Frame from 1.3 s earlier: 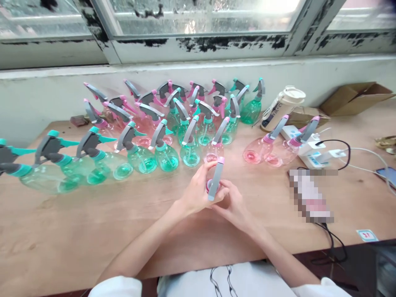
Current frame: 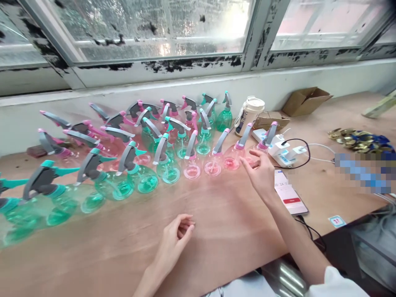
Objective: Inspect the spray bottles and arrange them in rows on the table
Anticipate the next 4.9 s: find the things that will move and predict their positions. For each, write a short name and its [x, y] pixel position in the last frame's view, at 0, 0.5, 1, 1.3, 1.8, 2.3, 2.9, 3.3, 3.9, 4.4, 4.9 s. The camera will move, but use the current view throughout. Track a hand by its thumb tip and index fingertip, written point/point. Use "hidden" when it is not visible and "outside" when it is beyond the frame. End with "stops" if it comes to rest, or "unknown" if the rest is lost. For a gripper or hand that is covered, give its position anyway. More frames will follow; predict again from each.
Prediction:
pink spray bottle with grey trigger head: [236, 153] [237, 155] [216, 192] [182, 216] [172, 224] [176, 213] [177, 214] [176, 211] [176, 211] [176, 213] [175, 209]
left hand: [191, 225]/[192, 221] [203, 219]/[203, 216] [207, 217]/[201, 193] [195, 218]/[188, 193] [179, 212]/[181, 199] [185, 198]/[186, 195] [185, 197]/[187, 191] [185, 198]/[186, 190] [184, 200]/[185, 190] [187, 198]/[185, 200] [183, 196]/[185, 189]
right hand: [240, 160]/[248, 153] [234, 152]/[239, 148] [212, 200]/[219, 193] [185, 229]/[181, 220] [199, 214]/[198, 207] [197, 208]/[191, 202] [199, 209]/[192, 202] stops

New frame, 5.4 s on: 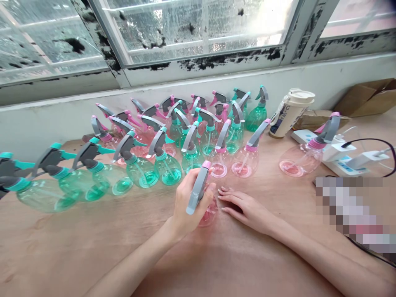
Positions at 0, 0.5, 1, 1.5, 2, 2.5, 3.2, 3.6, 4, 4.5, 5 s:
pink spray bottle with grey trigger head: [202, 198] [203, 200] [202, 200] [202, 200] [202, 200] [202, 202] [202, 199] [202, 200] [203, 200] [207, 196] [253, 198]
left hand: [211, 183]/[212, 175] [214, 185]/[215, 184] [213, 187]/[212, 178] [210, 187]/[213, 179] [210, 188]/[213, 179] [215, 185]/[210, 192] [211, 186]/[214, 178] [211, 185]/[213, 178] [216, 186]/[212, 189] [214, 188]/[214, 178] [224, 208]/[220, 185]
right hand: [225, 210]/[217, 200] [224, 214]/[217, 199] [224, 214]/[217, 199] [225, 211]/[218, 199] [224, 212]/[217, 200] [225, 213]/[217, 200] [225, 213]/[217, 199] [225, 213]/[217, 199] [223, 221]/[217, 195] [192, 227]/[194, 202] [240, 220]/[245, 197]

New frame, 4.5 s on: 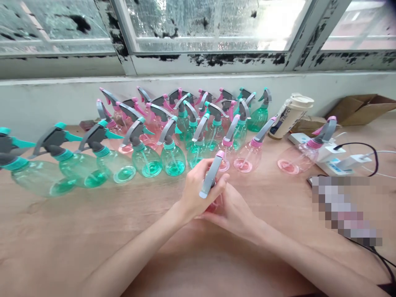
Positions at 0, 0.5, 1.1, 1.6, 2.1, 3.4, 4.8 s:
pink spray bottle with grey trigger head: [212, 186] [256, 190] [282, 157] [278, 151] stops
pink spray bottle with grey trigger head: [304, 152] [304, 152] [304, 152] [304, 152] hidden [212, 193] [212, 191]
left hand: [224, 175]/[224, 166] [229, 197]/[225, 176] [219, 183]/[215, 174] [218, 183]/[214, 174] [219, 184]/[216, 176] [225, 184]/[225, 169] [219, 178]/[221, 162]
right hand: [199, 213]/[202, 189] [245, 208]/[249, 187] [274, 166]/[289, 147] [283, 157]/[294, 145] unknown

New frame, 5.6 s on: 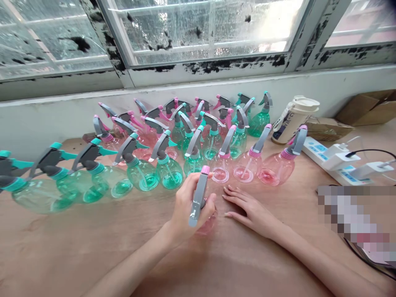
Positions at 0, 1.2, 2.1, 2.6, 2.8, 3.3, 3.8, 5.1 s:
left hand: [210, 195]/[212, 177] [207, 193]/[210, 178] [209, 194]/[210, 179] [207, 194]/[208, 194] [208, 193]/[210, 180] stops

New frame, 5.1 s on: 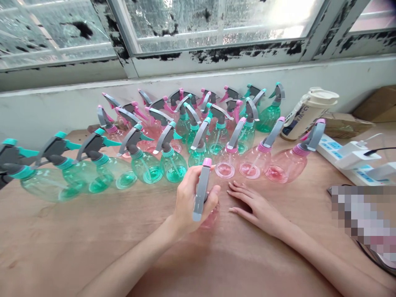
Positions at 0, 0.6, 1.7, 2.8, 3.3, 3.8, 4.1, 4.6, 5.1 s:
pink spray bottle with grey trigger head: [205, 200] [205, 201] [249, 223] [339, 155] [331, 162] stops
green spray bottle with grey trigger head: [36, 181] [36, 181] [36, 181] [36, 181] [36, 181] [36, 181] [45, 191] [20, 243] [186, 228]
left hand: [215, 187]/[215, 171] [214, 187]/[216, 176] [249, 248]/[236, 190] [217, 206]/[209, 201] [135, 216]/[135, 211] [41, 204]/[19, 204] [58, 184]/[39, 181] [48, 232]/[31, 228] [203, 244]/[187, 219]
right hand: [234, 210]/[226, 192] [233, 212]/[228, 190] [240, 251]/[240, 215] [321, 166]/[327, 151] unknown

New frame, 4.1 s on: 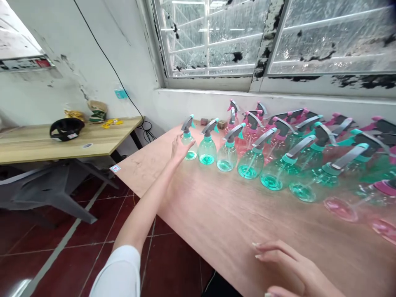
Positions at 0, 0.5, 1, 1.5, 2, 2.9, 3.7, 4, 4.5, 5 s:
green spray bottle with grey trigger head: [189, 142] [185, 163] [320, 221] [386, 224] [380, 219] [375, 215] [374, 217] [375, 217] [372, 213] [372, 216]
left hand: [194, 141]/[184, 136] [193, 165]/[182, 158] [336, 248]/[307, 215] outside [371, 215]/[387, 203] [372, 209]/[379, 201] [370, 213]/[381, 199] [370, 212]/[383, 200] [370, 207]/[380, 199] [370, 212]/[384, 201]
right hand: [269, 291]/[257, 265] [293, 255]/[287, 248] [340, 239]/[328, 233] [368, 240]/[359, 237] [340, 241]/[333, 224] [340, 243]/[329, 220] stops

